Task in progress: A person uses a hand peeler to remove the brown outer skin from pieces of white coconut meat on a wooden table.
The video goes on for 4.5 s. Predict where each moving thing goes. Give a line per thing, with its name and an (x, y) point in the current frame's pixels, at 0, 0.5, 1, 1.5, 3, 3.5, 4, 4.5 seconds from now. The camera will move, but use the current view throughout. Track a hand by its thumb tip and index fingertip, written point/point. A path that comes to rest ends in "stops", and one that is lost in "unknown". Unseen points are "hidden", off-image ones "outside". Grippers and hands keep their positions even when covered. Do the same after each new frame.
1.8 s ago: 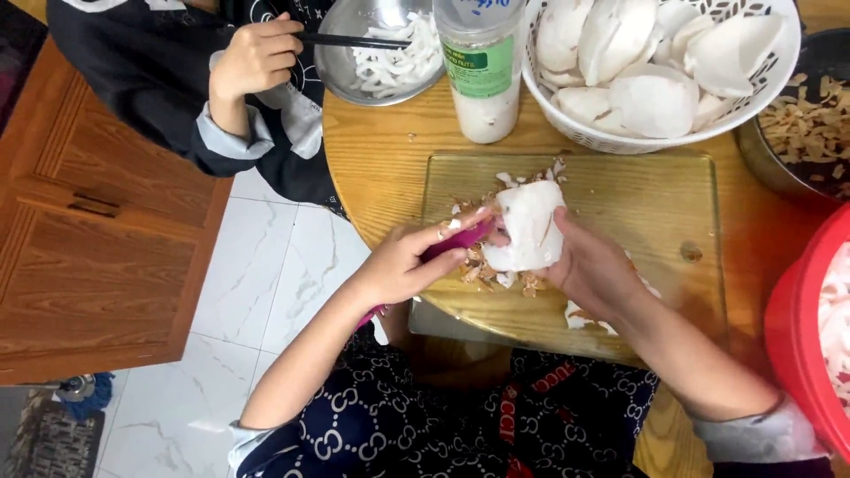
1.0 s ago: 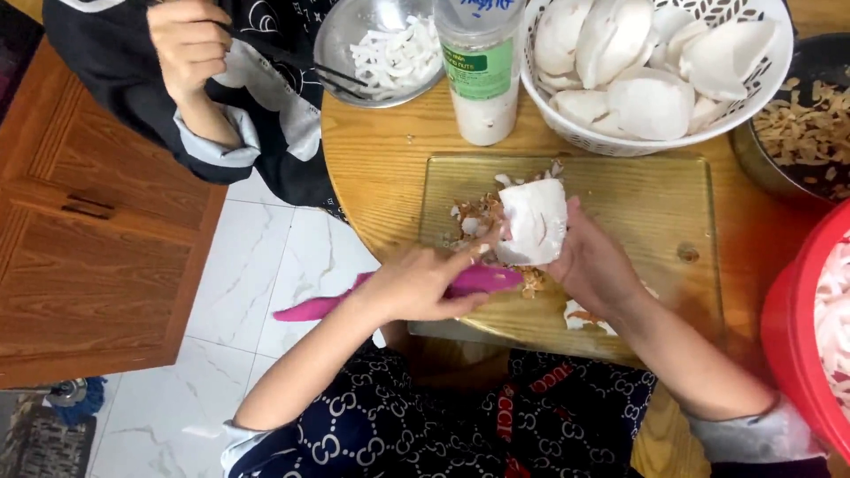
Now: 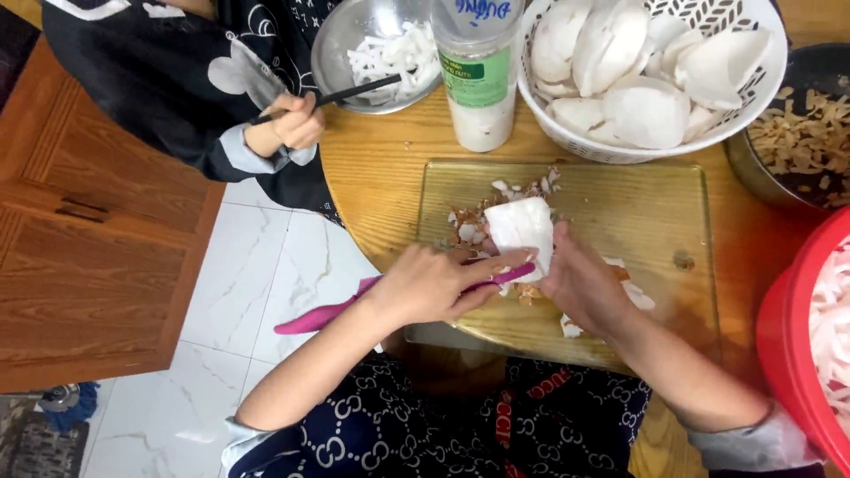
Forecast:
pink knife: (406, 296) (397, 292) (376, 310) (362, 315) (366, 313) (372, 313) (381, 309) (387, 316)
peeled white coconut piece: (521, 235) (536, 219) (623, 94) (592, 97) stops
left hand: (503, 287)/(521, 261) (495, 304)/(515, 288) (468, 301)/(491, 273) (460, 307)/(479, 272) (460, 316)/(476, 258) (466, 317)/(481, 262) (468, 314)/(486, 264) (472, 327)/(497, 273)
right hand: (559, 222)/(503, 220) (557, 212)/(533, 201) (576, 151)/(599, 86) (503, 246)/(512, 227) (537, 236)/(517, 202) (582, 308)/(605, 259) (572, 311)/(595, 262) (597, 269)/(607, 259)

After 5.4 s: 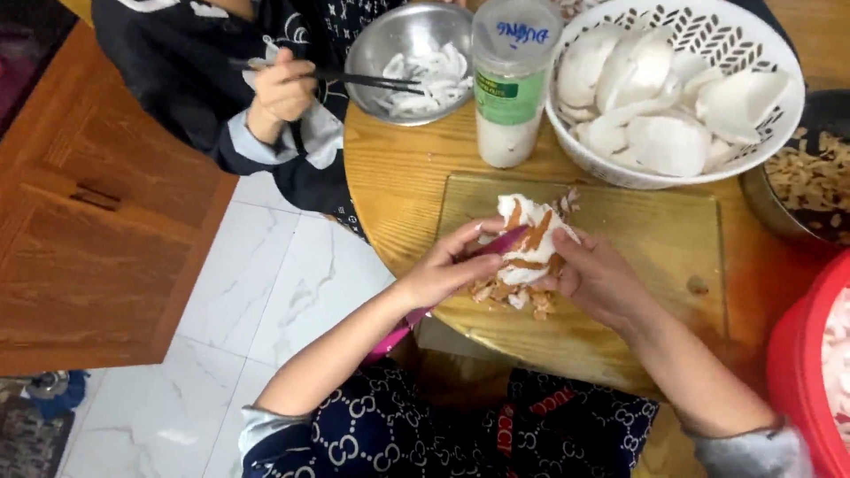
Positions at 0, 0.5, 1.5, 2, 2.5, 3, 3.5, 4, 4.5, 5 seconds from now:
pink knife: (445, 288) (446, 285) (448, 286) (454, 288) (460, 285) (459, 286) (447, 279) (428, 287) (414, 286) (494, 292)
coconut piece with brown skin patches: (531, 240) (561, 239) (572, 238) (587, 240) (585, 241) (584, 243) (571, 246) (593, 240) (583, 228) (613, 210)
left hand: (499, 258)/(511, 223) (506, 276)/(523, 218) (526, 281)/(557, 246) (530, 284)/(560, 242) (532, 277)/(559, 243) (526, 277)/(555, 241) (505, 254)/(522, 207) (497, 263)/(518, 226) (494, 283)/(514, 222) (565, 296)/(593, 238)
right hand: (547, 221)/(532, 234) (556, 245)/(531, 227) (577, 257)/(565, 217) (568, 265)/(570, 216) (553, 268)/(560, 220) (559, 260)/(566, 214) (559, 259)/(551, 212) (580, 246)/(574, 199) (591, 211)/(554, 193) (643, 225)/(589, 186)

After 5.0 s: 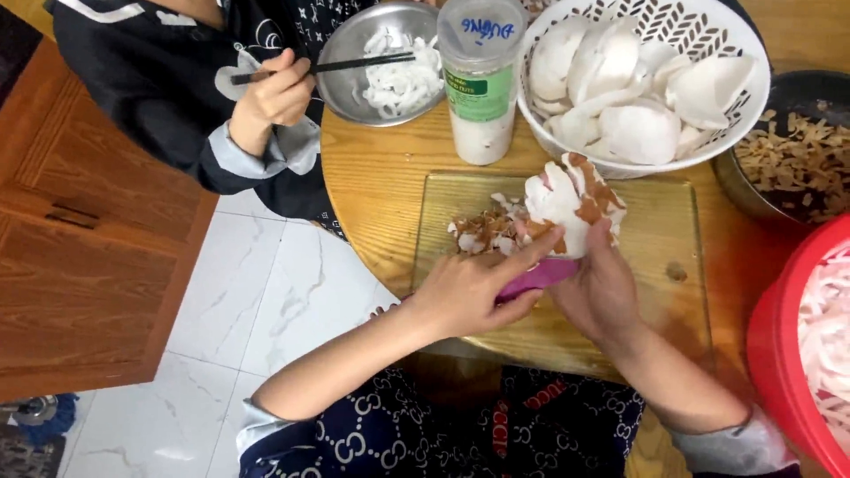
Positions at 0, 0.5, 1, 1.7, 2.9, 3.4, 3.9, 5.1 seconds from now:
pink knife: (465, 295) (477, 285) (477, 285) (457, 274) (456, 285) (444, 275) (433, 293) (438, 278)
coconut piece with brown skin patches: (574, 207) (591, 202) (590, 203) (574, 211) (563, 220) (551, 230) stops
left hand: (535, 295)/(559, 236) (545, 282)/(573, 236) (545, 282)/(573, 234) (509, 258)/(534, 214) (515, 277)/(547, 248) (494, 258)/(520, 222) (511, 297)/(544, 242) (495, 258)/(518, 215)
right hand: (609, 220)/(556, 183) (616, 217)/(577, 176) (615, 221)/(578, 182) (612, 210)/(567, 172) (570, 234)/(555, 213) (556, 231)/(537, 210) (567, 239)/(539, 227) (558, 237)/(536, 225)

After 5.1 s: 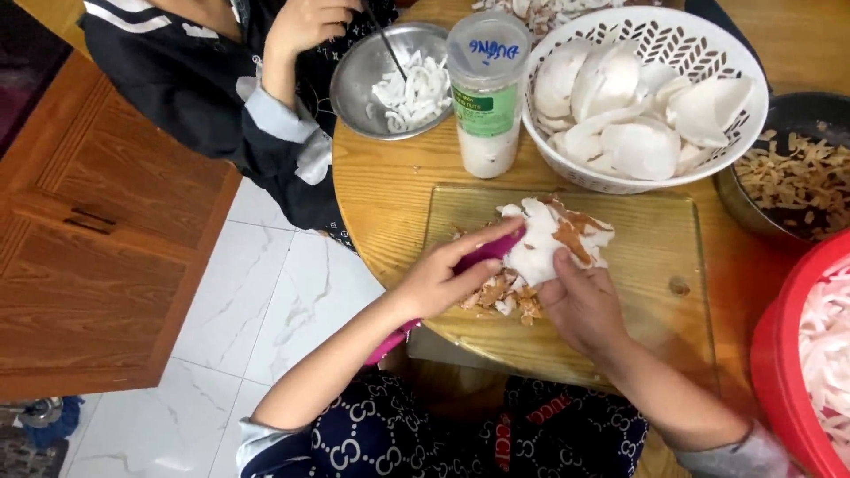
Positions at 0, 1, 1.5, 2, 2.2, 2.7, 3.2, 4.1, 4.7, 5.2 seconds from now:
pink knife: (442, 283) (440, 287) (429, 294) (425, 293) (415, 297) (401, 297) (389, 298) (396, 300) (398, 300) (404, 296)
coconut piece with brown skin patches: (554, 240) (554, 240) (576, 223) (563, 229) (570, 225) (562, 229) (556, 232) (523, 260) (520, 261) (525, 268)
left hand: (497, 265)/(520, 224) (502, 272)/(530, 227) (473, 264)/(505, 237) (486, 287)/(509, 233) (486, 297)/(517, 257) (483, 296)/(506, 248) (477, 305)/(498, 267) (479, 298)/(512, 255) (480, 294)/(511, 262) (469, 274)/(500, 243)
right hand: (558, 247)/(538, 235) (553, 246)/(545, 247) (598, 230)/(542, 211) (582, 233)/(556, 224) (584, 235)/(557, 228) (573, 239)/(549, 237) (559, 251)/(533, 237) (523, 286)/(512, 269) (520, 285)/(507, 271) (525, 296)/(517, 283)

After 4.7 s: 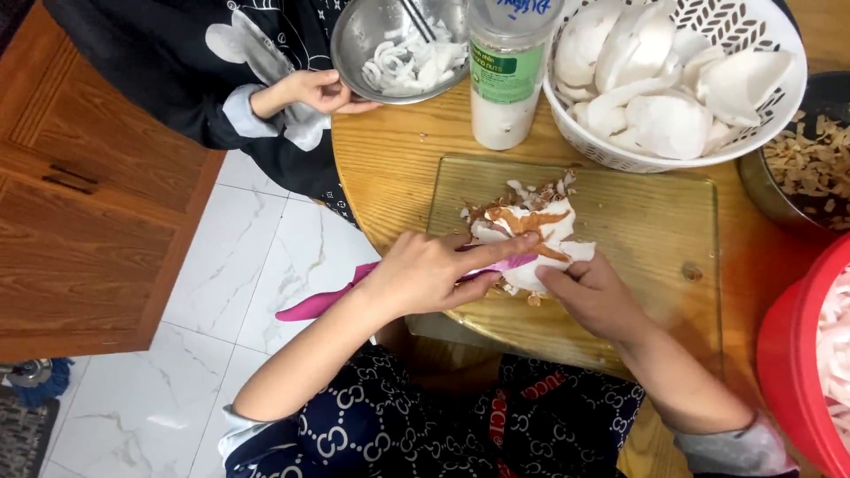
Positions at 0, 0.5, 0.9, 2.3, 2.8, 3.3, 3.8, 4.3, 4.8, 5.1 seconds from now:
pink knife: (406, 281) (414, 278) (412, 283) (434, 279) (426, 290) (444, 291) (420, 279) (428, 282) (436, 268) (415, 281)
left hand: (495, 277)/(529, 245) (485, 257)/(522, 224) (498, 285)/(538, 246) (501, 263)/(542, 225) (511, 292)/(552, 246) (530, 289)/(573, 244) (499, 269)/(527, 210) (512, 280)/(550, 230) (496, 257)/(531, 206) (502, 283)/(542, 226)
right hand: (533, 268)/(520, 253) (535, 278)/(528, 264) (543, 284)/(532, 264) (536, 275)/(543, 287) (531, 273)/(516, 262) (530, 275)/(508, 252) (541, 271)/(546, 285) (541, 270)/(532, 267) (534, 258)/(533, 262) (532, 261)/(536, 279)

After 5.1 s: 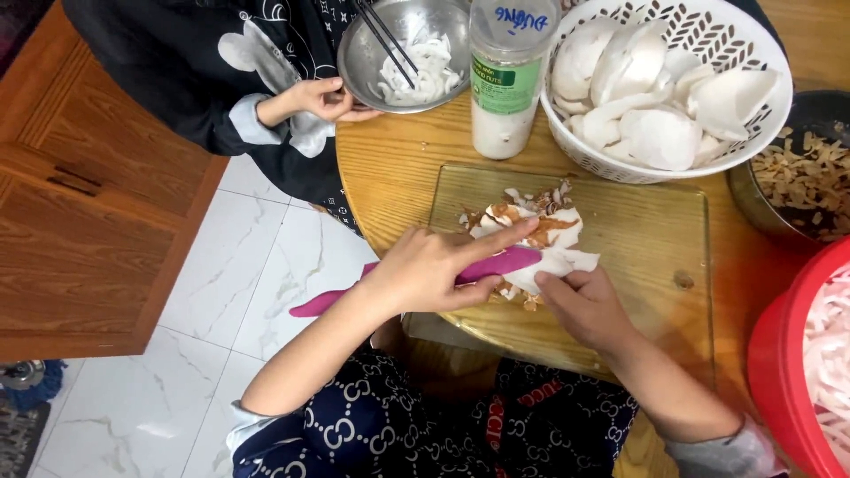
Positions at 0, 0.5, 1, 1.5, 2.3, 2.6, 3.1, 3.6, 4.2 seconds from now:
pink knife: (417, 278) (422, 278) (444, 277) (453, 287) (430, 274) (433, 290) (436, 285) (432, 282) (421, 272)
left hand: (501, 282)/(540, 226) (505, 276)/(542, 234) (502, 267)/(540, 216) (524, 278)/(564, 221) (489, 251)/(517, 201) (504, 284)/(540, 218) (510, 268)/(545, 226) (501, 259)/(535, 222) (474, 235)/(497, 186)
right hand: (530, 263)/(533, 279) (532, 271)/(524, 256) (540, 277)/(536, 276) (540, 271)/(534, 239) (534, 269)/(533, 235) (543, 270)/(541, 237) (544, 269)/(549, 236) (549, 271)/(551, 243) (545, 266)/(541, 243)

